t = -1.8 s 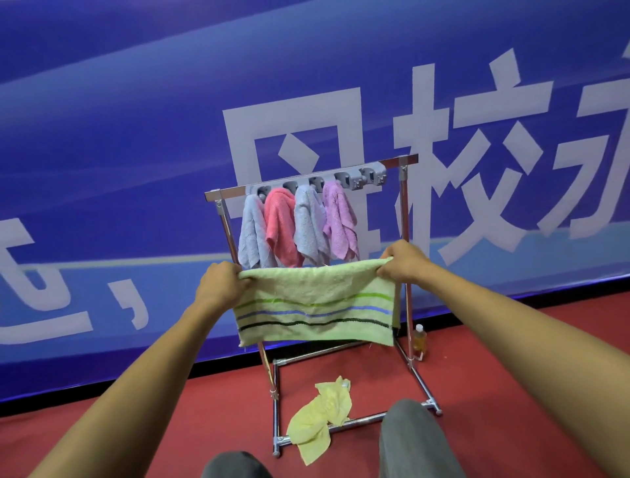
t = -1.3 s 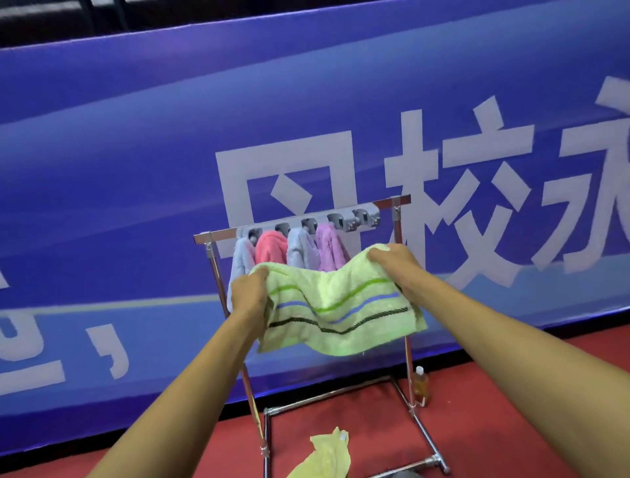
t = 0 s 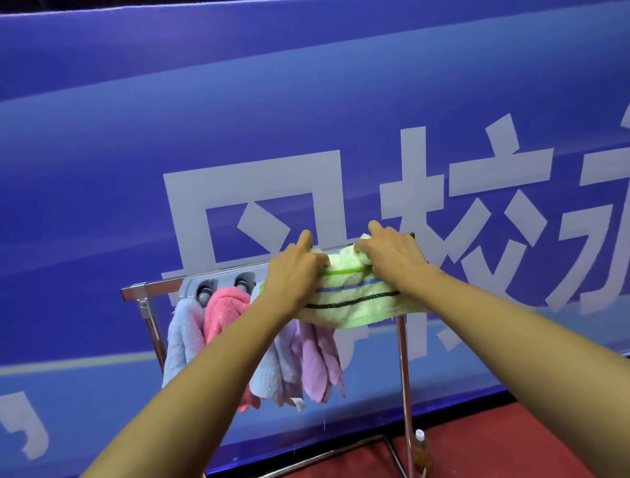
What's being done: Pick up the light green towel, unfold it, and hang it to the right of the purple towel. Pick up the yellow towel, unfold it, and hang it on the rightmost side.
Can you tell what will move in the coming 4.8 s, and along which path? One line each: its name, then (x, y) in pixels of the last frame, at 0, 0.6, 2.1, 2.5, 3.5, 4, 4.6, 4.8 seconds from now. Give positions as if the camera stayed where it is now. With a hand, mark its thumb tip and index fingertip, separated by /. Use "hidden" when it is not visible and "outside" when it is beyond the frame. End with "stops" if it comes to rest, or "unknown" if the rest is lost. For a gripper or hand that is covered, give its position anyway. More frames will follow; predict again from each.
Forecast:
light green striped towel: (346, 289) (355, 314) (356, 336) (348, 310) (352, 318) stops
left hand: (316, 267)/(320, 270) (326, 289)/(328, 285) (362, 334)/(356, 327) (380, 450)/(371, 432) outside outside outside outside
right hand: (383, 255)/(362, 250) (370, 290)/(355, 280) (374, 340)/(360, 322) (390, 455)/(372, 423) outside outside outside outside

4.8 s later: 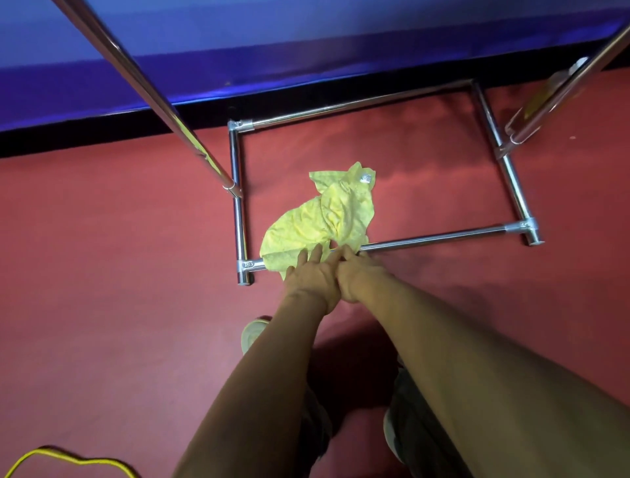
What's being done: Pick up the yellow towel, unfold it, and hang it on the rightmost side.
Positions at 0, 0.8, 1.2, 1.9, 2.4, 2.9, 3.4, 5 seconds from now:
yellow towel: (319, 221) (322, 218) (328, 259) (562, 339) hidden hidden hidden hidden
left hand: (337, 279)/(339, 244) (333, 277)/(323, 232) (320, 227)/(316, 229) unknown
right hand: (339, 286)/(335, 259) (336, 259)/(335, 264) (317, 225)/(307, 211) unknown

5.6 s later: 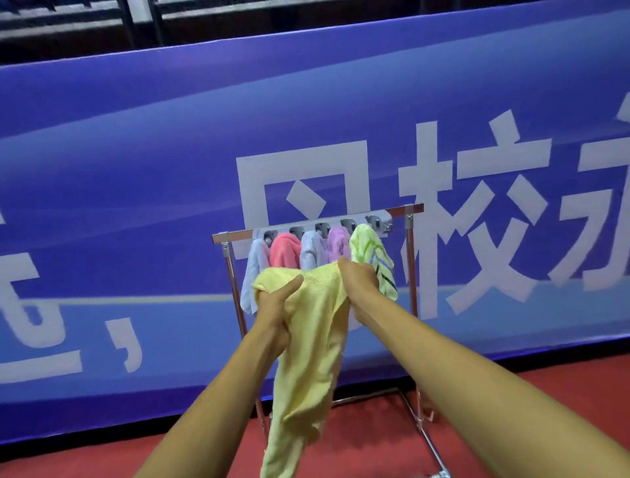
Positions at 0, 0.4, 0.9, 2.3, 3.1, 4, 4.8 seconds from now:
yellow towel: (309, 350) (353, 346) (319, 333) (334, 374) (342, 361) (326, 352) (326, 361)
left hand: (309, 282)/(304, 284) (313, 281)/(314, 270) (290, 270)/(277, 255) (266, 295)/(255, 296) (283, 318)/(278, 310) (235, 299)/(241, 299) (265, 285)/(275, 293)
right hand: (339, 262)/(337, 273) (342, 248)/(336, 261) (354, 271)/(367, 260) (386, 266)/(385, 261) (404, 284)/(404, 279) (408, 272)/(398, 270) (387, 262)/(390, 293)

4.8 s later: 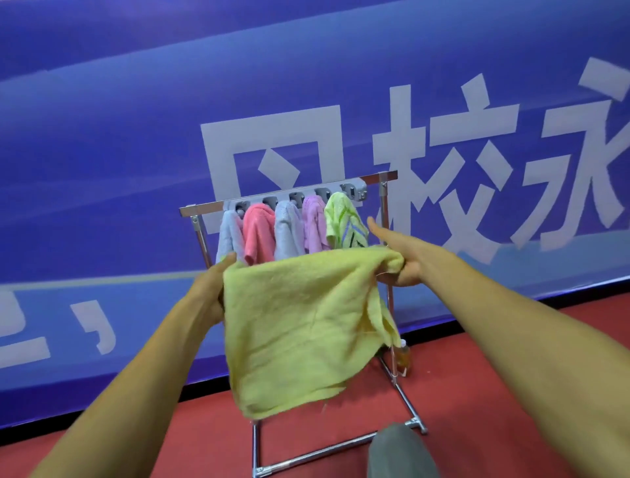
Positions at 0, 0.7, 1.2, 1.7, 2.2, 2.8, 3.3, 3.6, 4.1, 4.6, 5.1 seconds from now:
yellow towel: (303, 325) (329, 326) (317, 326) (302, 346) (316, 304) (313, 288) (329, 293) (321, 301) (327, 301) (323, 272) (335, 233)
left hand: (238, 254)/(249, 262) (245, 272)/(249, 284) (271, 285)/(278, 287) (266, 282)/(269, 288) (235, 267)/(227, 276) (245, 277)/(257, 263) (248, 264)/(239, 271) (250, 274)/(261, 260) (244, 267)/(234, 274) (237, 246)/(234, 260) (266, 203)/(258, 207)
right hand: (362, 226)/(365, 256) (363, 241)/(352, 275) (357, 263)/(350, 263) (347, 267)/(340, 273) (368, 223)/(364, 241) (378, 231)/(374, 228) (397, 234)/(395, 228) (398, 243)/(385, 241) (379, 273)/(388, 261) (387, 239)/(389, 240) (393, 193)/(393, 196)

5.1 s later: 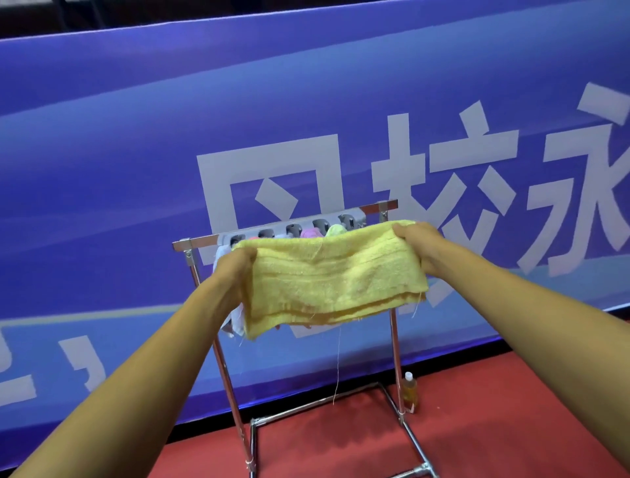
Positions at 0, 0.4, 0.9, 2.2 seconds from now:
yellow towel: (333, 276) (343, 248) (360, 223) (368, 263)
left hand: (259, 247)/(251, 249) (285, 218)/(287, 223) (322, 199)/(320, 201) (348, 270)/(352, 264)
right hand: (393, 233)/(394, 235) (386, 209)/(381, 215) (395, 179)/(404, 187) (382, 238)/(379, 239)

